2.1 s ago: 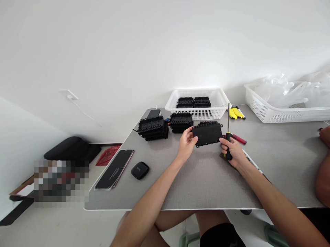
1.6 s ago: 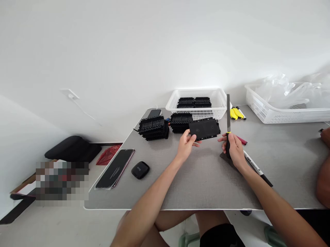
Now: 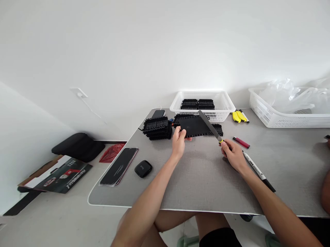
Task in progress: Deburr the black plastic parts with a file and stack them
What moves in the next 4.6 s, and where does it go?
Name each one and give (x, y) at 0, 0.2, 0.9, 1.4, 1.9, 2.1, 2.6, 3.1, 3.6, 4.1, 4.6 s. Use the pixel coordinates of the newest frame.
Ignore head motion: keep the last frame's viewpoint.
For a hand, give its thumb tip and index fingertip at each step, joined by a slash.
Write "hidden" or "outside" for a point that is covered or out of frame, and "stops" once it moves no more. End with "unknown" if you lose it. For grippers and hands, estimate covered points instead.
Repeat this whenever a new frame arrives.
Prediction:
black plastic plate: (194, 126) (197, 131) (199, 132) (197, 131) (196, 130) (199, 139) (192, 136) (191, 135) (190, 135) (194, 136) (205, 141)
metal file with yellow-black handle: (215, 134) (215, 134) (212, 136) (212, 135) (215, 133) (217, 134) (209, 144) (208, 144) (209, 144) (217, 133) (217, 130)
left hand: (186, 129)/(187, 130) (189, 130)/(189, 135) (191, 131)/(188, 137) (189, 131)/(187, 136) (187, 130)/(185, 135) (188, 132)/(188, 135) (182, 129)/(182, 132) (181, 129)/(180, 131) (181, 130)/(181, 130) (184, 130)/(184, 131) (201, 139)/(199, 135)
right hand: (221, 143)/(221, 149) (221, 143)/(220, 149) (220, 144)/(221, 151) (220, 144)/(221, 151) (223, 142)/(223, 149) (223, 142)/(222, 150) (217, 149)/(219, 157) (218, 150)/(221, 158) (218, 149)/(224, 157) (222, 144)/(219, 149) (214, 150)/(214, 147)

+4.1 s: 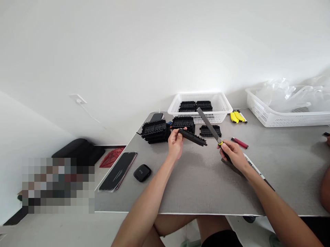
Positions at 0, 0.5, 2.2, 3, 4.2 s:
black plastic plate: (192, 138) (203, 142) (191, 137) (189, 136) (209, 144)
metal file with yellow-black handle: (214, 134) (215, 132) (207, 146) (208, 146) (227, 130)
left hand: (182, 133)/(182, 133) (199, 141)/(197, 136) (177, 133)/(182, 131) (174, 132)/(178, 132) (205, 145)/(205, 142)
right hand: (220, 145)/(217, 150) (212, 151)/(213, 148) (216, 148)/(222, 159) (217, 148)/(223, 159) (218, 145)/(222, 148)

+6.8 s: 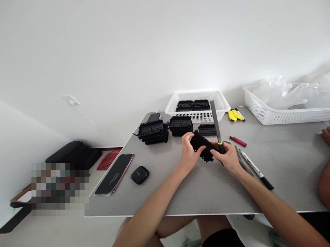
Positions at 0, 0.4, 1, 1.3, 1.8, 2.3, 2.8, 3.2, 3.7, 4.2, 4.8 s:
black plastic plate: (203, 146) (196, 143) (187, 141) (185, 140) (186, 141) (185, 139) (185, 138) (187, 137) (190, 137) (192, 138) (201, 143)
metal file with yellow-black handle: (218, 131) (206, 137) (204, 146) (204, 146) (205, 147) (206, 146) (224, 130) (255, 142) (256, 145) (261, 149) (261, 149)
grey cloth: (238, 161) (238, 161) (238, 161) (238, 161) (238, 161) (238, 161) (238, 161) (238, 161) (238, 161) (227, 151) (217, 146)
left hand: (205, 147)/(196, 135) (195, 143)/(187, 137) (188, 141)/(178, 136) (186, 141)/(176, 135) (187, 141)/(176, 136) (187, 141)/(177, 136) (185, 137)/(174, 135) (182, 132)/(175, 131) (183, 133)/(178, 133) (187, 134)/(183, 134) (197, 143)/(194, 142)
right hand: (211, 151)/(210, 144) (213, 148)/(210, 148) (213, 151)/(220, 160) (214, 151)/(221, 159) (215, 150)/(222, 159) (215, 151)/(223, 159) (228, 138)/(229, 143) (256, 148)/(257, 149) (261, 151)/(262, 152) (226, 156)/(221, 148) (215, 138)/(213, 134)

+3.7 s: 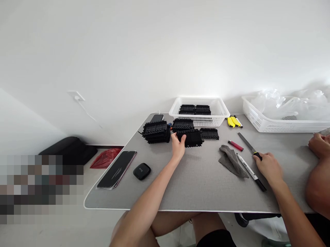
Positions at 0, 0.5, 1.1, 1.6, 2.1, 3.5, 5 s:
black plastic plate: (190, 139) (193, 140) (201, 145) (198, 155) (198, 148) (201, 146) (199, 144)
grey cloth: (232, 161) (224, 153) (216, 148) (211, 158) (215, 163) (201, 148) (202, 141)
left hand: (184, 135)/(179, 134) (188, 136)/(184, 136) (198, 144)/(195, 144) (194, 148)/(191, 149) (193, 139)/(192, 134) (194, 139)/(197, 144) (192, 136)/(196, 139)
right hand: (256, 156)/(257, 157) (223, 158)/(219, 152) (214, 141)/(213, 137) (204, 148)/(203, 147) (205, 145)/(202, 146) (201, 154)/(192, 151) (209, 147)/(202, 143)

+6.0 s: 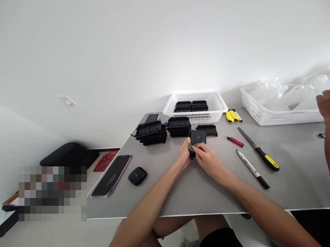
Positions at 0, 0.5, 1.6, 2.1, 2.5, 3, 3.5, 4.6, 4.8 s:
black plastic plate: (198, 143) (195, 143) (188, 139) (186, 138) (199, 146) (200, 145) (199, 147) (191, 142) (191, 145)
grey cloth: (193, 149) (213, 143) (211, 145) (202, 153) (209, 138) (220, 142) (215, 148) (212, 148) (211, 148)
left hand: (190, 137)/(194, 140) (193, 137)/(194, 138) (188, 135)/(188, 135) (185, 134)/(185, 134) (202, 147)/(199, 146) (201, 147)/(198, 143) (201, 150)/(198, 136) (188, 137)/(181, 131) (191, 138)/(186, 133)
right hand: (198, 152)/(190, 149) (214, 139)/(208, 134) (210, 143)/(204, 138) (203, 153)/(196, 151) (212, 141)/(204, 134) (219, 135)/(213, 130) (208, 143)/(207, 142) (211, 139)/(210, 143) (211, 139)/(207, 138)

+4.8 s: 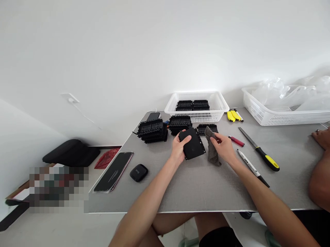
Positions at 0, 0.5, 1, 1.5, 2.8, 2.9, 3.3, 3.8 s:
black plastic plate: (192, 143) (193, 148) (188, 146) (195, 146) (201, 144) (199, 143) (196, 142) (194, 140)
grey cloth: (212, 147) (204, 146) (203, 155) (205, 139) (215, 146) (215, 147) (212, 156) (209, 158)
left hand: (192, 137)/(187, 132) (195, 139)/(191, 139) (191, 137)/(186, 137) (200, 144)/(195, 143) (199, 148)/(200, 149) (199, 148)/(199, 150) (194, 142)/(194, 145) (183, 133)/(198, 134)
right hand: (212, 138)/(208, 137) (207, 146)/(198, 140) (205, 155)/(199, 157) (212, 141)/(202, 136) (216, 136)/(210, 133) (214, 137)/(210, 135) (207, 141)/(205, 145) (205, 142)/(204, 147)

